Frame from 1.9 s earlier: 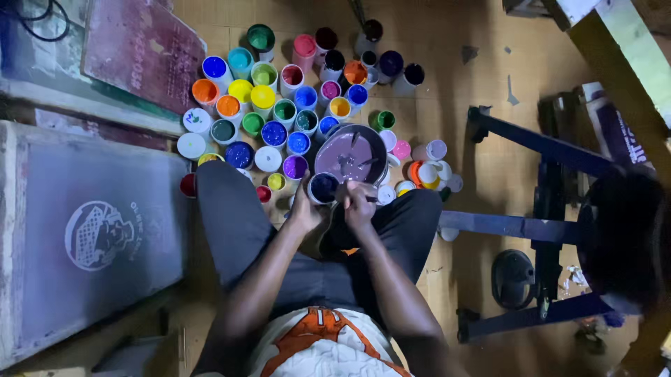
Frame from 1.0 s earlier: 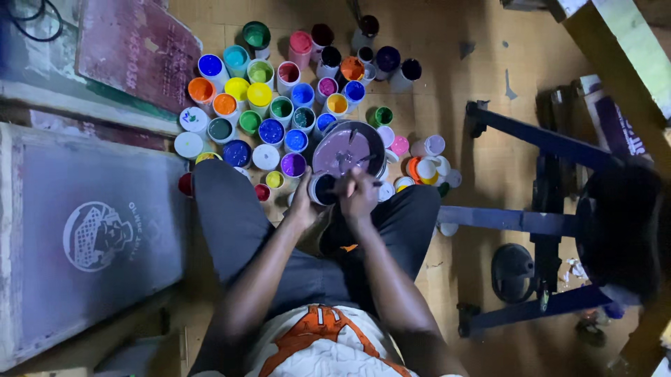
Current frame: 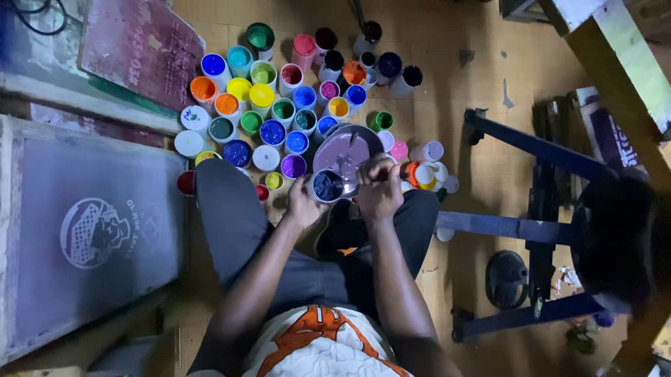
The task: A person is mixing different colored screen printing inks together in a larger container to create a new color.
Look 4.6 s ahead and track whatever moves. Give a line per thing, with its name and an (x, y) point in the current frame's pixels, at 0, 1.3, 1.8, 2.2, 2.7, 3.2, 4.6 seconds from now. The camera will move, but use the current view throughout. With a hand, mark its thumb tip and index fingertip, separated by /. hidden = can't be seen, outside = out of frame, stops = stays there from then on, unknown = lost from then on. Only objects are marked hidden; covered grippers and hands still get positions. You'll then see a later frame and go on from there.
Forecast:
dark stirring stick with red tip: (365, 183) (372, 189) (367, 188) (356, 198) stops
right hand: (401, 164)/(374, 174) (378, 167)/(364, 196) (374, 168)/(362, 195) (351, 183)/(345, 210) (353, 179)/(355, 205) (356, 177)/(350, 203) (357, 186)/(352, 211)

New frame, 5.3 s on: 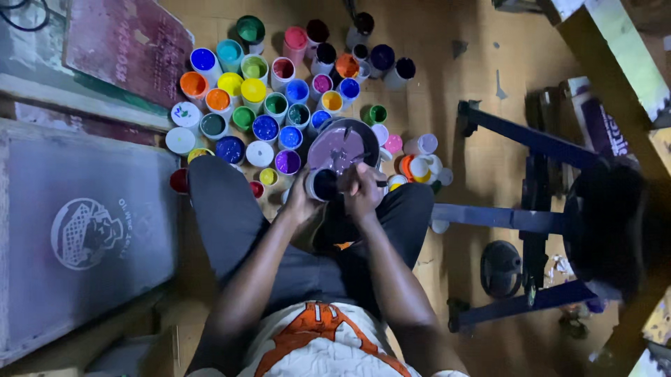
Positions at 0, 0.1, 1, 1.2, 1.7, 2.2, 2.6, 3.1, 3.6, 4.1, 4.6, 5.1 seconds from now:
dark stirring stick with red tip: (362, 184) (359, 185) (362, 183) (356, 186) (366, 182) (362, 183) (352, 190) (347, 191) (350, 189) (355, 188) (367, 182) (357, 184)
left hand: (311, 161)/(324, 173) (311, 161)/(322, 171) (309, 161)/(322, 173) (310, 162)/(323, 172) (310, 165)/(328, 172) (315, 165)/(324, 175) (312, 164)/(321, 176) (304, 165)/(319, 175) (303, 174)/(311, 178) (311, 167)/(322, 179) (316, 172)/(323, 181) (316, 171)/(330, 167)
right hand: (360, 167)/(353, 195) (353, 169)/(348, 195) (365, 165)/(355, 194) (340, 166)/(336, 189) (361, 164)/(355, 193) (359, 166)/(353, 193) (345, 182)/(344, 207) (338, 184)/(340, 207) (346, 179)/(343, 204) (344, 178)/(346, 202) (366, 164)/(362, 189) (346, 169)/(348, 195)

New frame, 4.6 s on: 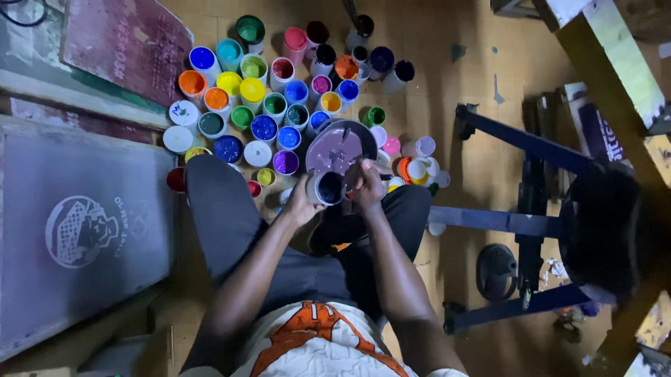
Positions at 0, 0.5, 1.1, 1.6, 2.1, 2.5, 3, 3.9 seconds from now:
left hand: (314, 171)/(321, 180) (314, 170)/(329, 166) (310, 170)/(317, 162) (321, 166)/(331, 177) (315, 177)/(327, 169) stops
right hand: (365, 163)/(360, 188) (344, 168)/(346, 194) (362, 162)/(360, 192) (359, 157)/(359, 186) (369, 160)/(365, 188) (357, 162)/(357, 189) stops

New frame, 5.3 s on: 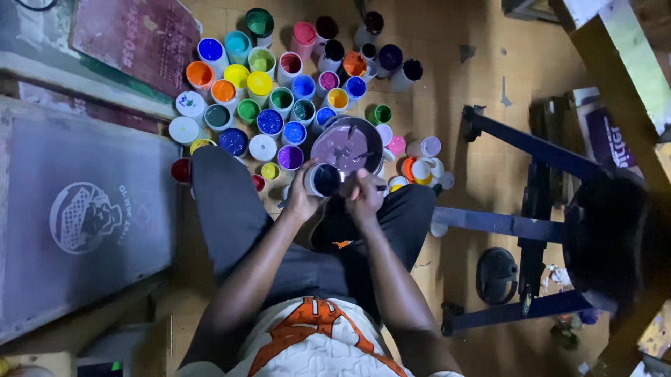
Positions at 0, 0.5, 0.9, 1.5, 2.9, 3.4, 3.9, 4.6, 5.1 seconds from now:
white cup of dark blue ink: (323, 180) (324, 183) (322, 182) (322, 179) (287, 171) (286, 151) (276, 145) (282, 147) (282, 149)
dark stirring stick with red tip: (361, 185) (359, 184) (358, 184) (357, 184) (326, 159) (321, 137) (307, 123) (319, 129) (320, 132)
white spray bottle with blue nozzle: hidden hidden hidden hidden hidden (306, 196) (319, 194) (315, 222) (330, 217)
left hand: (313, 160)/(320, 164) (316, 163)/(323, 162) (313, 163)/(321, 162) (316, 158)/(322, 165) (266, 160)/(283, 157) (265, 140)/(279, 137) (253, 136)/(268, 131) (260, 141)/(268, 134) (260, 140)/(267, 137)
right hand: (359, 175)/(354, 201) (349, 176)/(346, 199) (351, 172)/(346, 200) (357, 176)/(353, 199) (299, 205)/(295, 192) (326, 185)/(319, 192) (306, 214)/(314, 203) (290, 197)/(301, 174) (298, 191)/(305, 184)

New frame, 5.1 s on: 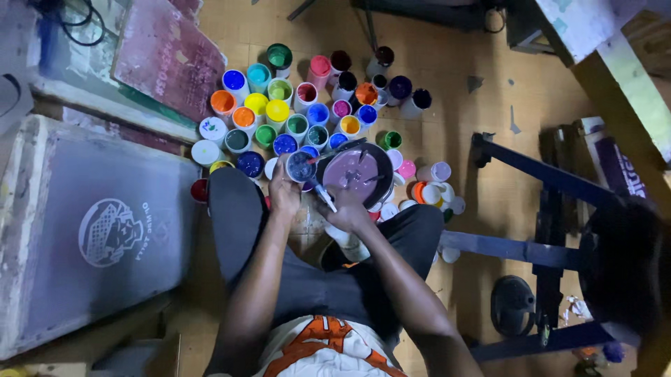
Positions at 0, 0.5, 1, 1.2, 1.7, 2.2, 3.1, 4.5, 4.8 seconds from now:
white cup of dark blue ink: (300, 168) (296, 166) (295, 166) (298, 167) (295, 166) (297, 167) (304, 154) stops
white spray bottle with blue nozzle: (346, 232) (342, 229) (333, 225) (337, 228) (341, 229) (330, 217) (333, 223) (335, 219) (329, 211)
left hand: (279, 159)/(286, 156) (275, 158)/(280, 157) (274, 158)/(278, 158) (276, 157)/(278, 156) (276, 160)/(279, 158) (276, 161)/(280, 159) (285, 146)/(295, 147) stops
right hand: (316, 207)/(321, 201) (316, 198)/(324, 197) (314, 198)/(315, 185) (315, 192)/(324, 194) (314, 197)/(321, 200) (313, 190)/(324, 187) (313, 191)/(320, 184) (315, 179)/(323, 186) (319, 176)/(326, 179)

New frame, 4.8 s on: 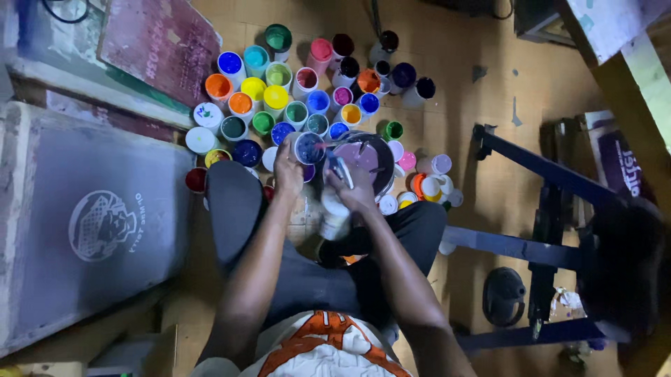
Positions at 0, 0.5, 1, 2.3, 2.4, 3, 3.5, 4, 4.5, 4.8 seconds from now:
white spray bottle with blue nozzle: (334, 209) (334, 210) (339, 217) (341, 214) (341, 215) (340, 214) (348, 218) (342, 210) (353, 220) (349, 216)
right hand: (326, 173)/(333, 176) (316, 186)/(318, 179) (314, 188)/(319, 177) (319, 185)/(330, 178) (321, 178)/(335, 177) (325, 184)/(336, 177) (331, 177)/(341, 183) (330, 176)/(337, 175) (330, 179)/(340, 189) (330, 173)/(338, 181)

